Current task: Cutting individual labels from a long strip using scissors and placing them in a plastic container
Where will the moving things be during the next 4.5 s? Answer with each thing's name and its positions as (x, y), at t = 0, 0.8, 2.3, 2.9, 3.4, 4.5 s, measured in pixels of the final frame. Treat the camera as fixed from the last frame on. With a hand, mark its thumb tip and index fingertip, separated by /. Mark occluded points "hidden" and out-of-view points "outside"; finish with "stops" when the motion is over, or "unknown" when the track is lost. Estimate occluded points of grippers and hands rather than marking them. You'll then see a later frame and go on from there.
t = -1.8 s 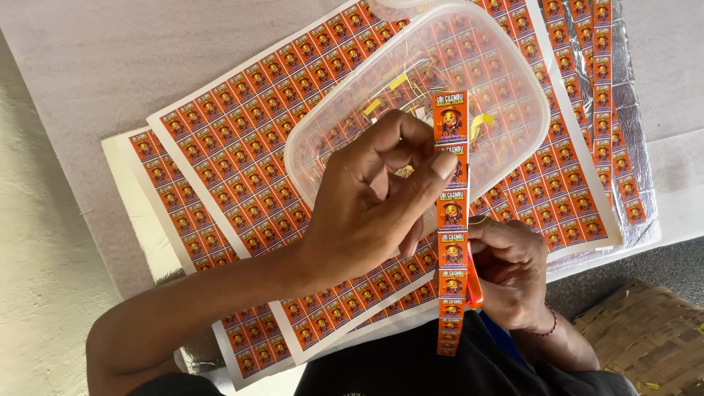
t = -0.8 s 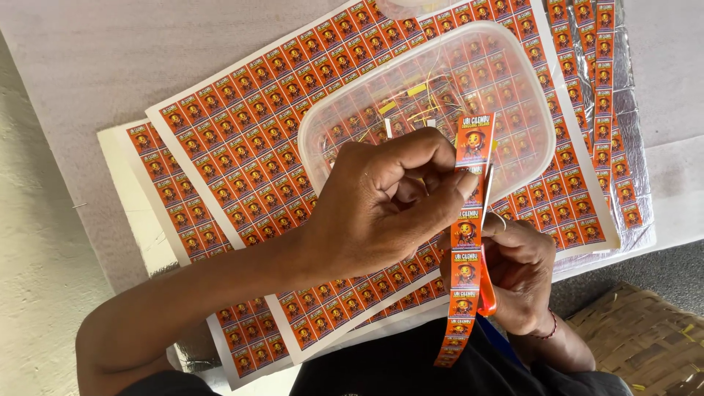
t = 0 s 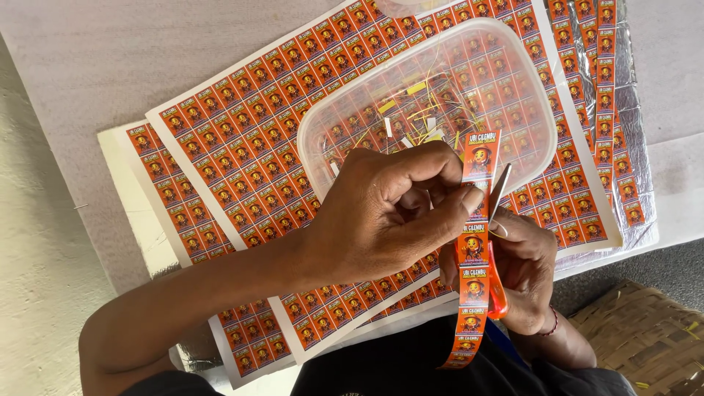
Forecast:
red-handled scissors: (492, 242) (490, 238) (486, 232) (470, 238) (481, 236) (487, 236)
strip of orange labels: (474, 247) (471, 245) (470, 244) (448, 245) (460, 265) (468, 273)
left hand: (478, 198)/(444, 215) (475, 195)/(437, 213) (475, 197)/(437, 213) (463, 169)/(432, 201) (473, 190)/(437, 217) (479, 197)/(434, 221)
right hand: (472, 284)/(453, 253) (461, 275)/(454, 254) (449, 256)/(450, 255) (448, 273)/(460, 264) (452, 257)/(448, 244) (449, 265)/(452, 250)

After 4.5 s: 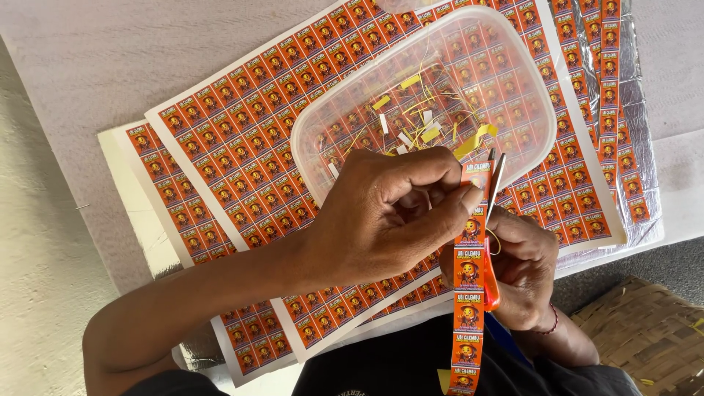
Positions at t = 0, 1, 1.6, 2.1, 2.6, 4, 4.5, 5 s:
red-handled scissors: (488, 234) (503, 200) (482, 79) (584, 62) (549, 170) (647, 22) (637, 13) (628, 5)
strip of orange labels: (469, 273) (465, 269) (463, 249) (436, 193) (485, 172) hidden hidden hidden
clear rectangular plastic container: (425, 119) (425, 119) (425, 119) (425, 119) (425, 119) (422, 145) stops
left hand: (480, 195)/(434, 220) (476, 193)/(431, 225) (469, 197)/(422, 228) (408, 107)/(389, 137) (409, 96)/(414, 109) (449, 251)/(474, 219) (445, 242)/(469, 218) (446, 243)/(469, 218)
right hand: (451, 264)/(453, 248) (477, 234)/(477, 196) (519, 62)/(469, 54) (519, 101)/(579, 36) (504, 192)/(538, 145) (614, 31)/(645, 11) unknown

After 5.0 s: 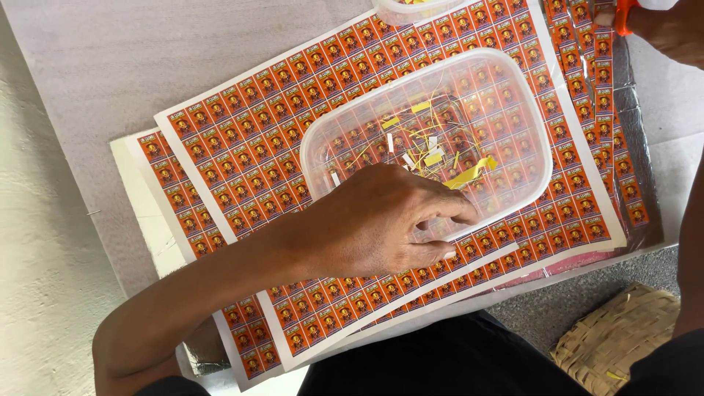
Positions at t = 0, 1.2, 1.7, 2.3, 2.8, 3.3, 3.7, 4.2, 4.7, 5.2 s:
red-handled scissors: (624, 15) hidden (662, 94) (620, 138) (561, 230) (507, 258) (497, 250) (495, 248) stops
strip of orange labels: (603, 88) hidden (502, 170) (381, 186) (398, 203) (405, 202) (410, 212) (403, 217) stops
left hand: (449, 250)/(472, 225) (498, 259)/(490, 222) (512, 246)/(496, 129) (410, 235)/(417, 188) (453, 193)/(436, 220) (468, 194)/(471, 192) (471, 207)/(476, 199) (471, 207)/(473, 206) stops

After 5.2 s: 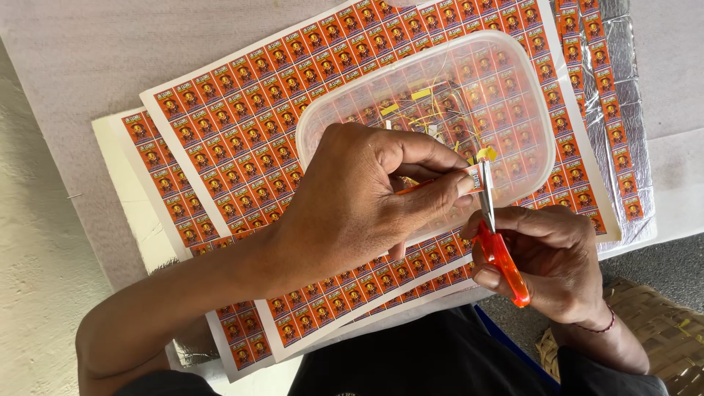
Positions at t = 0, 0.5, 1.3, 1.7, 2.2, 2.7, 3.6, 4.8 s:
red-handled scissors: (492, 232) (491, 232) (489, 230) (488, 229) (496, 225) (580, 213) (539, 179) (519, 221)
strip of orange labels: (405, 190) (404, 190) (404, 190) (404, 191) (402, 189) (320, 169) (381, 157) (369, 149)
left hand: (475, 186)/(477, 187) (474, 188)/(475, 190) (472, 188)/(474, 187) (471, 188)/(469, 187) (472, 184)/(474, 191) outside (424, 110)/(410, 54) (429, 135)/(447, 140)
right hand: (476, 278)/(469, 228) (473, 278)/(469, 228) (469, 275)/(467, 233) (468, 277)/(468, 231) (474, 271)/(476, 228) (579, 294)/(502, 197) (484, 212)/(511, 165) (495, 265)/(483, 222)

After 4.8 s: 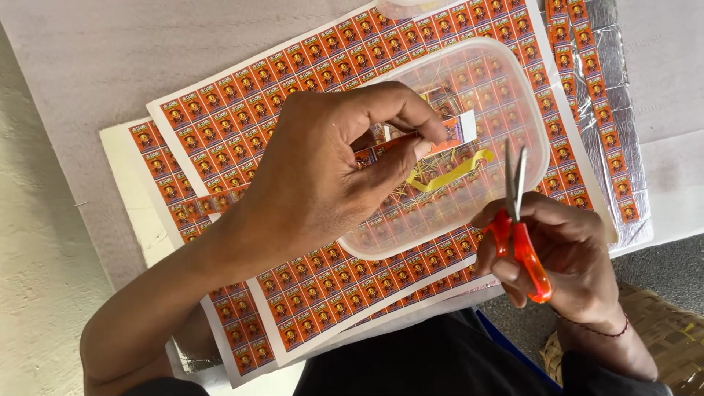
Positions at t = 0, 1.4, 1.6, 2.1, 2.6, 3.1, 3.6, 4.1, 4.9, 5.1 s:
red-handled scissors: (516, 223) (493, 231) (491, 231) (488, 231) (487, 231) (486, 231) (486, 230) stops
strip of orange labels: (368, 154) (397, 194) stops
left hand: (426, 141)/(443, 145) (464, 195)/(469, 188) (469, 204)/(469, 202) (466, 206)/(469, 203) (465, 206)/(469, 203) (468, 206)/(468, 205) (464, 205)/(471, 201) stops
right hand: (493, 266)/(481, 225) (479, 280)/(461, 230) (478, 282)/(465, 227) (473, 281)/(458, 230) (476, 282)/(463, 229) (474, 279)/(464, 238) (471, 279)/(461, 233) (468, 279)/(460, 237) (465, 275)/(461, 232) (464, 271)/(462, 233)

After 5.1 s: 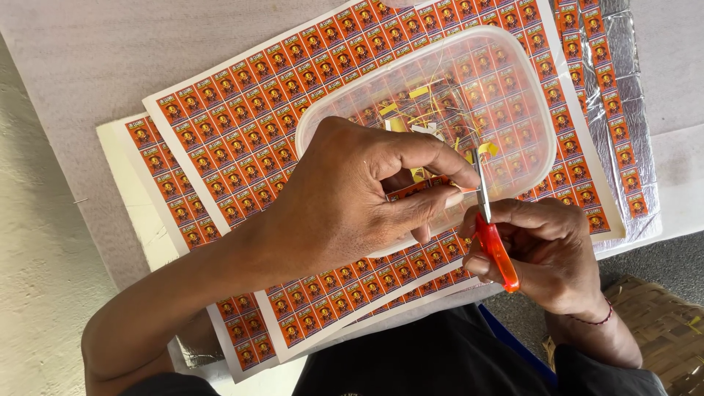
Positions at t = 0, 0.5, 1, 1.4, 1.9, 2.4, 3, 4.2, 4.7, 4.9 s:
red-handled scissors: (487, 220) (548, 198) (506, 237) (505, 226) (528, 197) (547, 184) (553, 174) (528, 210) (503, 224) (500, 229)
strip of orange labels: (396, 195) (399, 216) (413, 120) (392, 102) (438, 85) (434, 79) (443, 70) (405, 17) (434, 35) (440, 48)
left hand: (466, 198)/(474, 194) (453, 156)/(487, 104) (399, 79)/outside outside (449, 162)/(476, 70) (451, 146)/(467, 71) (489, 202)/(472, 162) (453, 139)/(441, 82) (477, 171)/(463, 116) (475, 182)/(459, 129)
right hand: (467, 267)/(466, 228) (509, 239)/(499, 208) (464, 283)/(469, 227) (459, 258)/(484, 218) (477, 235)/(495, 184) (483, 211)/(513, 183) (483, 210)/(511, 170) (493, 258)/(515, 198) (481, 273)/(470, 225) (477, 276)/(478, 233)

